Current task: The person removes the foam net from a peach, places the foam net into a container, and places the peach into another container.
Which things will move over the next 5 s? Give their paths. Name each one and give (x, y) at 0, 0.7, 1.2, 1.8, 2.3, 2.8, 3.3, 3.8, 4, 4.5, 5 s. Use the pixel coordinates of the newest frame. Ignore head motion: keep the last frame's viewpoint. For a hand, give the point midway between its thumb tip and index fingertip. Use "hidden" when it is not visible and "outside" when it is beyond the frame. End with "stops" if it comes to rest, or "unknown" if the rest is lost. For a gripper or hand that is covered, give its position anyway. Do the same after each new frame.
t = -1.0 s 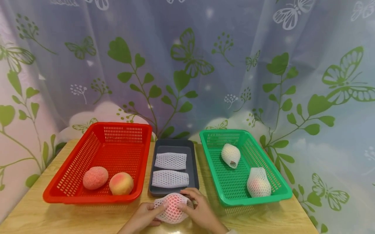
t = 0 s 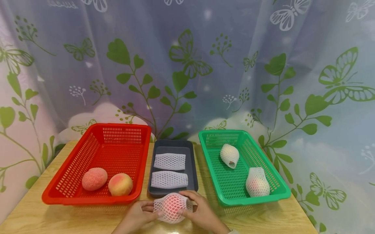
left hand: (160, 204) (161, 201) (169, 202) (170, 198) (169, 198) (169, 196) (165, 186) (149, 182) (142, 181) (137, 182) (145, 181)
right hand: (179, 196) (180, 196) (181, 196) (183, 193) (183, 195) (183, 193) (191, 185) (207, 181) (214, 180) (222, 180) (215, 179)

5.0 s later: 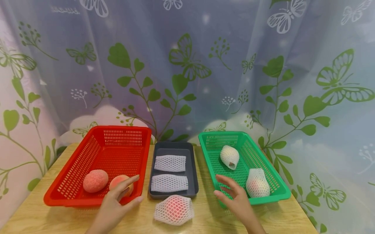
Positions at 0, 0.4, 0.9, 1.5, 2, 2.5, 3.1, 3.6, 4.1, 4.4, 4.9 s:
pink and cream peach: (176, 209) (176, 209) (176, 209) (175, 208) (175, 208) (178, 205) (183, 194) (183, 191) (182, 191) (178, 193) (173, 194)
white foam net: (174, 210) (174, 210) (174, 210) (174, 208) (174, 208) (176, 206) (181, 195) (180, 192) (180, 193) (178, 194) (175, 196)
left hand: (145, 182) (160, 188) (172, 199) (173, 201) (173, 201) (176, 200) (165, 183) (161, 186) (166, 189) stops
right hand: (215, 180) (203, 183) (188, 191) (178, 202) (177, 202) (179, 200) (186, 188) (187, 185) (186, 186) stops

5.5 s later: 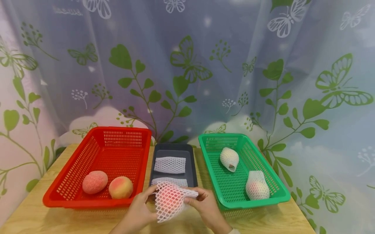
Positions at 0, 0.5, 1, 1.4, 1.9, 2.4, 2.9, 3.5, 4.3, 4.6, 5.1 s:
pink and cream peach: (169, 198) (159, 192) (134, 172) (121, 163) (120, 164) (123, 168) (130, 169) stops
white foam net: (173, 200) (177, 192) (177, 174) (173, 170) (169, 171) (170, 174) (170, 174) (169, 173) (173, 172) stops
left hand: (166, 195) (160, 185) (136, 166) (123, 157) (123, 158) (127, 162) (129, 166) (128, 165) (144, 154) (167, 158) (198, 172)
right hand: (185, 190) (188, 182) (188, 167) (183, 163) (179, 166) (180, 169) (179, 170) (178, 166) (196, 153) (213, 152) (239, 159)

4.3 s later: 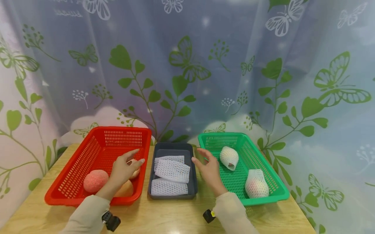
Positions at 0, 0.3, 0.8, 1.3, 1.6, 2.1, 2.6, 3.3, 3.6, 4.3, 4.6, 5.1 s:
pale pink peach: (257, 189) (257, 189) (257, 189) (257, 189) (256, 187) (255, 186) (252, 186) (251, 184) (250, 180) (234, 167) (221, 169) (198, 181)
white foam net: (256, 185) (256, 185) (256, 185) (256, 185) (254, 184) (251, 184) (249, 184) (248, 183) (247, 179) (231, 166) (218, 167) (195, 179)
left hand: (144, 153) (166, 157) (197, 171) (211, 182) (213, 183) (214, 182) (214, 183) (214, 183) (214, 183) (201, 175) (196, 174) (189, 180)
right hand: (195, 151) (212, 151) (238, 157) (252, 165) (249, 171) (245, 176) (245, 181) (244, 176) (243, 171) (230, 160) (218, 162) (196, 172)

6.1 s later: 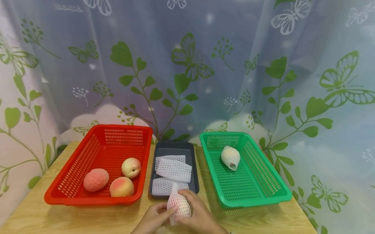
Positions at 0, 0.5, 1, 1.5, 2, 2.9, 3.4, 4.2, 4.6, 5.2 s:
pale pink peach: (179, 207) (178, 217) (178, 213) (180, 209) (181, 209) (183, 209) stops
white foam net: (178, 206) (176, 216) (175, 212) (177, 208) (178, 209) (180, 208) stops
left hand: (177, 202) (173, 209) (170, 209) (170, 211) (168, 209) (166, 201) (168, 194) (153, 182) (145, 179) (154, 180)
right hand: (177, 200) (174, 208) (181, 203) (182, 201) (182, 201) (184, 200) (188, 195) (216, 182) (224, 182) (217, 182)

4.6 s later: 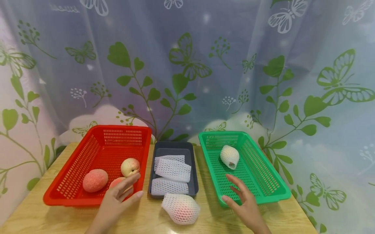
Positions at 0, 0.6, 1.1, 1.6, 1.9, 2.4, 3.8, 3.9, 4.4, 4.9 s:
pale pink peach: (183, 209) (183, 209) (183, 209) (183, 209) (183, 209) (182, 209) (189, 196) (189, 196) (187, 196) (185, 196)
white foam net: (181, 209) (181, 209) (181, 209) (181, 209) (181, 208) (180, 208) (184, 194) stops
left hand: (144, 179) (153, 180) (168, 186) (176, 191) (177, 195) (177, 201) (167, 181) (167, 182) (171, 186) (175, 189)
right hand: (223, 181) (216, 181) (204, 185) (192, 192) (187, 197) (182, 201) (187, 188) stops

